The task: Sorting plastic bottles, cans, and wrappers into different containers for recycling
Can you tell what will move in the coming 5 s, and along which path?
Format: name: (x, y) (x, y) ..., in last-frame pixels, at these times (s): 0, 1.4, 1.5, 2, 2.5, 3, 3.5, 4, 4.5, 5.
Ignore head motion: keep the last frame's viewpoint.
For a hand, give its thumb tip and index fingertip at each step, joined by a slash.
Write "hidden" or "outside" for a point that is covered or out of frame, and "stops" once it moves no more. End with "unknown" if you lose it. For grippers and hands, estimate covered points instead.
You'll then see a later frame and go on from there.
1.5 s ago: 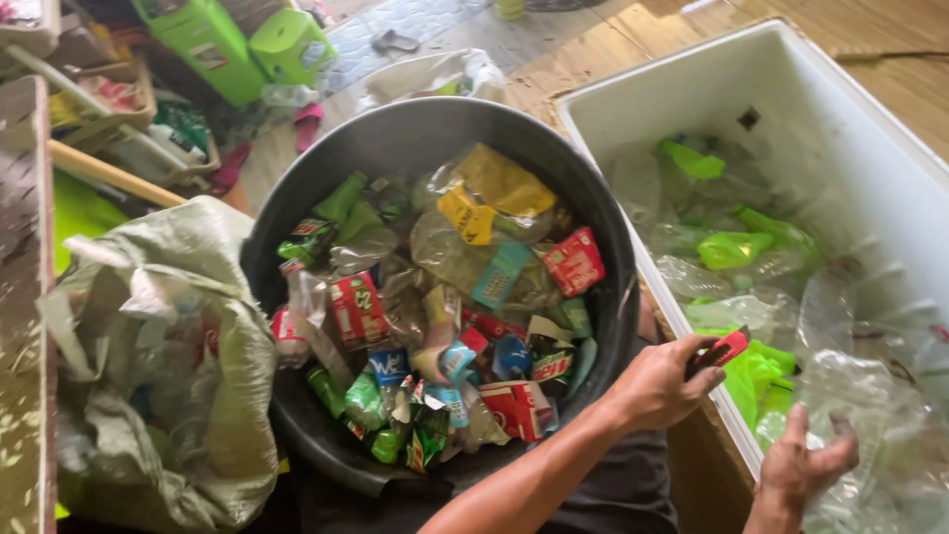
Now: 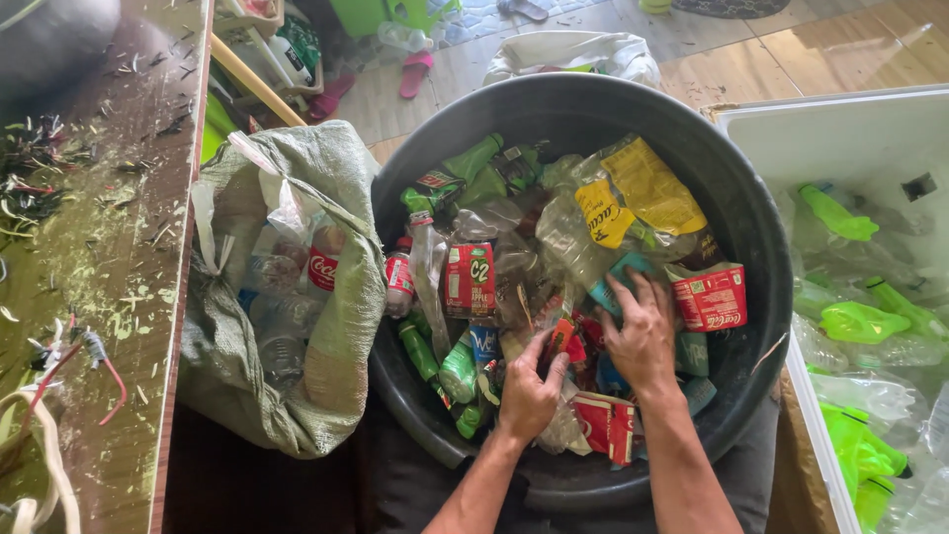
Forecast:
red utility knife: (560, 338) (577, 316) (577, 317) (562, 311) (558, 307) (545, 301) (533, 295) (557, 299) (589, 305) (581, 297)
flattened clear water bottle: (593, 260) (596, 280) (600, 274) (592, 273) (592, 273) (589, 266) (583, 266) (609, 273) (611, 284) (595, 287)
light blue bottle label: (623, 282) (604, 300) (605, 300) (597, 298) (597, 298) (591, 293) (580, 295) (605, 302) (612, 309) (608, 311)
left hand: (564, 358)/(561, 328) (606, 321)/(603, 308) (620, 325)/(603, 298) (599, 315)/(577, 321) (583, 310)/(559, 298) (565, 317)/(551, 286) (563, 301)/(537, 273) (562, 318)/(565, 289) (590, 324)/(585, 317) (582, 313)/(579, 297)
right hand: (602, 311)/(610, 274) (614, 313)/(610, 291) (596, 298)/(616, 278) (613, 311)/(617, 292) (617, 312)/(612, 296) (609, 314)/(620, 278) (598, 322)/(608, 279) (627, 292)/(650, 278) (624, 298)/(635, 286) (621, 302)/(622, 299)

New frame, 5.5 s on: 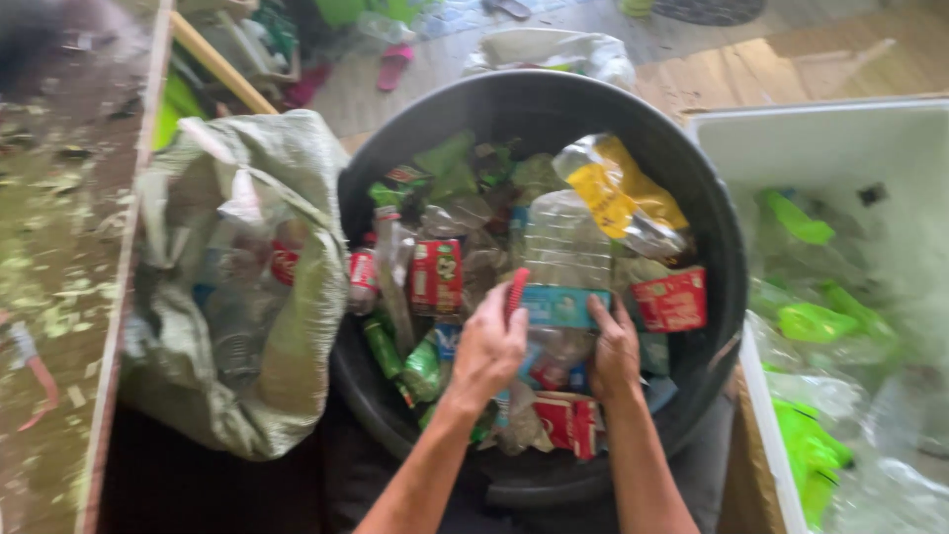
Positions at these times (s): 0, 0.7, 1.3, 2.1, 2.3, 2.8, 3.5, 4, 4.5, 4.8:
red utility knife: (516, 294) (522, 292) (564, 295) (580, 306) (583, 310) (581, 313) (579, 317) (574, 332) (554, 324) (563, 291)
flattened clear water bottle: (566, 279) (568, 268) (587, 267) (603, 270) (607, 269) (603, 275) (600, 274) (608, 267) (614, 258) (579, 267)
light blue bottle label: (562, 307) (563, 298) (580, 297) (592, 302) (594, 301) (592, 304) (590, 304) (596, 297) (600, 289) (576, 301)
left hand: (521, 311)/(513, 283) (522, 304)/(526, 292) (561, 317)/(554, 318) (569, 325)/(568, 333) (577, 330)/(572, 338) (571, 331)/(570, 340) (573, 341)/(566, 348) (568, 353)/(562, 361) (560, 347)/(548, 346) (582, 322)/(560, 272)
right hand: (590, 292)/(601, 278) (584, 294)/(588, 276) (594, 287)/(598, 278) (618, 285)/(625, 278) (622, 291)/(631, 282) (616, 293)/(625, 281) (613, 286)/(619, 281) (615, 285)/(617, 282) (625, 281)/(624, 276) (607, 287)/(596, 286)

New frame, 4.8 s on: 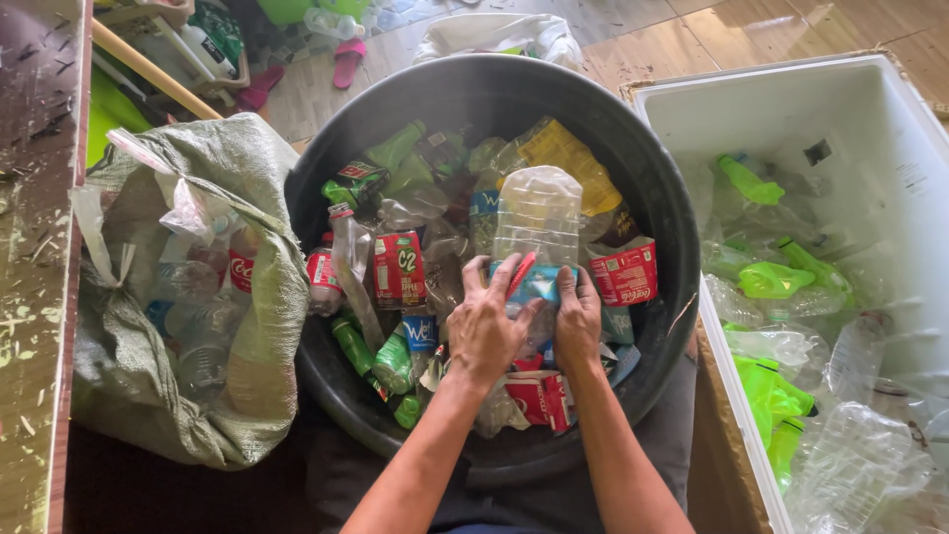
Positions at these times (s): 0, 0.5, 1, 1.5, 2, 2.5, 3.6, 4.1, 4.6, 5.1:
red utility knife: (519, 274) (514, 275) (510, 277) (469, 268) (485, 276) (483, 277) (481, 281) (437, 265) (432, 265) (485, 278)
flattened clear water bottle: (535, 249) (540, 254) (528, 257) (518, 265) (520, 260) (515, 258) (522, 271) (487, 250) (479, 243) (520, 237)
light blue bottle label: (535, 283) (537, 286) (529, 287) (516, 293) (519, 292) (516, 294) (524, 308) (488, 300) (481, 284) (512, 290)
left hand: (541, 302)/(515, 255) (511, 286)/(503, 281) (506, 292)/(494, 288) (468, 284)/(467, 264) (504, 286)/(479, 258) (504, 286)/(477, 258) (504, 295)/(495, 281) (459, 262)/(467, 277) (461, 262)/(471, 275) (511, 295)/(496, 249)
right hand: (565, 266)/(555, 266) (563, 268)/(554, 271) (540, 273)/(540, 274) (520, 281)/(542, 263) (504, 298)/(536, 265) (504, 296)/(525, 284) (574, 271)/(571, 273) (535, 282)/(527, 275) (539, 283)/(525, 264) (574, 268)/(557, 276)

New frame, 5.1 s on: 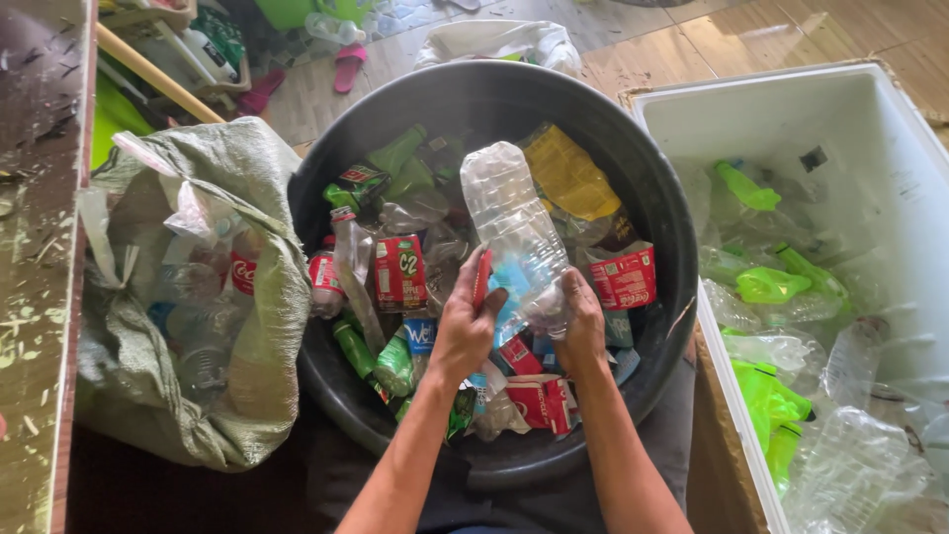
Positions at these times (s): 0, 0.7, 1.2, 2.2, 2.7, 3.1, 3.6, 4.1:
red utility knife: (482, 277) (471, 279) (468, 277) (412, 214) (480, 266) (471, 281) (412, 236) (395, 245)
flattened clear water bottle: (516, 237) (517, 240) (515, 235) (530, 231) (509, 226) (497, 238) (475, 257) (473, 250)
light blue bottle label: (509, 289) (501, 291) (499, 281) (463, 232) stops
left hand: (508, 294)/(493, 248) (487, 287)/(490, 294) (485, 284)/(485, 295) (420, 233)/(416, 226) (536, 291)/(515, 268) (510, 296)/(499, 290) (449, 227)/(453, 241) (421, 242)/(425, 241)
right hand: (570, 267)/(553, 276) (569, 264)/(547, 284) (570, 266)/(552, 277) (577, 259)/(554, 273) (533, 293)/(530, 266) (505, 300)/(519, 287) (513, 308)/(523, 291) (529, 286)/(530, 265)

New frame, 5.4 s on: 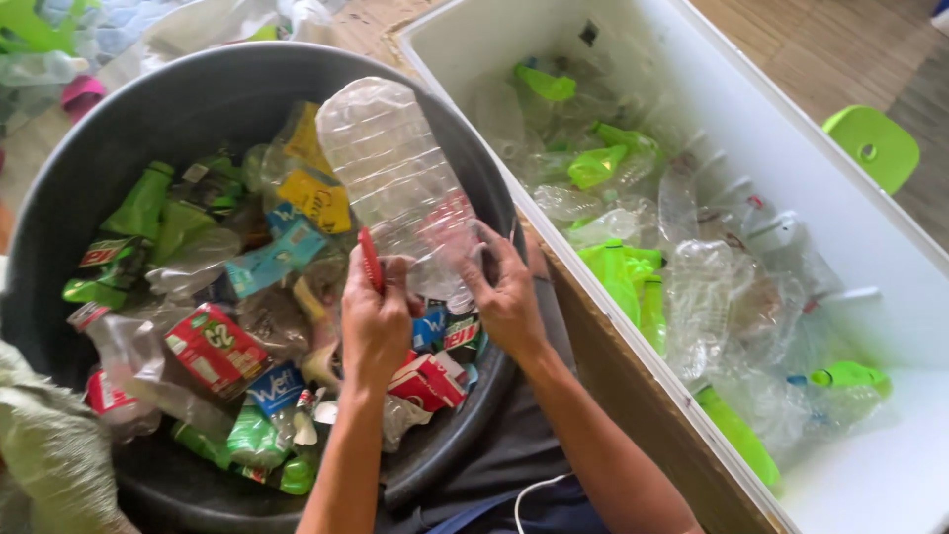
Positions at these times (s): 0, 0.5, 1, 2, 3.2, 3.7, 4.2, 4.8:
red utility knife: (371, 260) (578, 260) (606, 291) (322, 344) (321, 343) (330, 347) (277, 340) (313, 310)
flattened clear water bottle: (397, 185) (603, 237) (667, 244) stops
large crushed Coca-Cola bottle with red label: hidden hidden hidden (382, 317) (351, 269) (381, 254) (362, 280) (346, 292)
left hand: (399, 257)/(407, 261) (604, 288)/(575, 241) (605, 321)/(613, 296) (328, 363)/(319, 336) (310, 374)/(312, 336) (323, 372)/(322, 337) (290, 328)/(300, 324) (323, 302)/(310, 274)
right hand: (456, 263)/(468, 227) (638, 287)/(652, 264) (661, 309)/(672, 292) (408, 327)/(409, 283) (382, 273)/(379, 256) (427, 225)/(431, 215) (402, 240)/(398, 237) (372, 259)/(369, 259)

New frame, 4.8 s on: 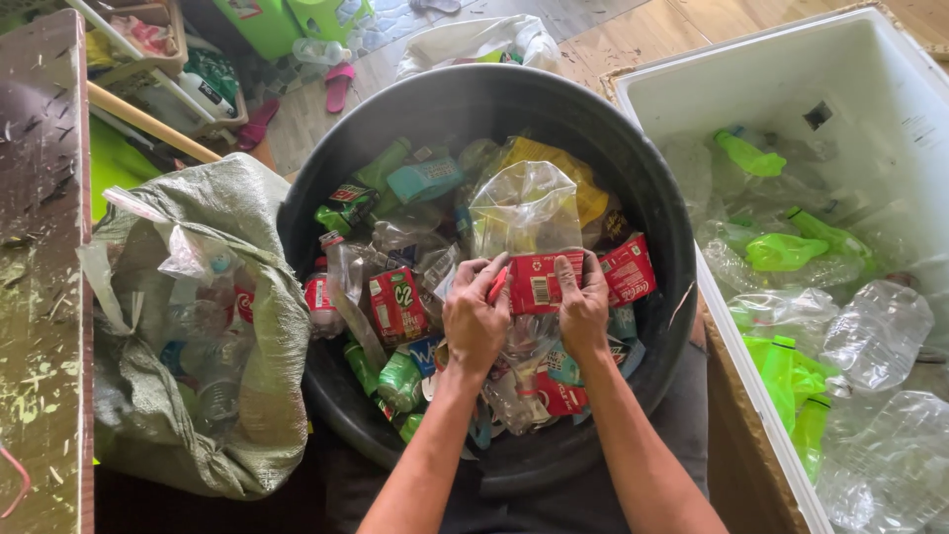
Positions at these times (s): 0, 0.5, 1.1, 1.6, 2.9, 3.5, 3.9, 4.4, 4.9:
red utility knife: (498, 283) (499, 281) (500, 276) (512, 279) (515, 277) (514, 275) (524, 279) (461, 287) hidden
large crushed Coca-Cola bottle with red label: (529, 277) (527, 279) (536, 280) (533, 280) (530, 281) (532, 281) (533, 283) (517, 289) (498, 302)
left hand: (509, 279)/(506, 253) (511, 275)/(507, 256) (512, 273)/(508, 258) (518, 279)/(513, 251) (521, 276)/(514, 259) (519, 275)/(507, 258) (528, 287)/(522, 270) (492, 275)/(492, 274) (476, 288)/(479, 284)
right hand: (562, 256)/(556, 256) (557, 259)/(553, 258) (567, 260)/(562, 260) (567, 260)/(564, 261) (561, 259)/(557, 262) (557, 260)/(553, 263) (565, 258)/(561, 262) (550, 263)/(580, 243) (513, 286)/(505, 270)

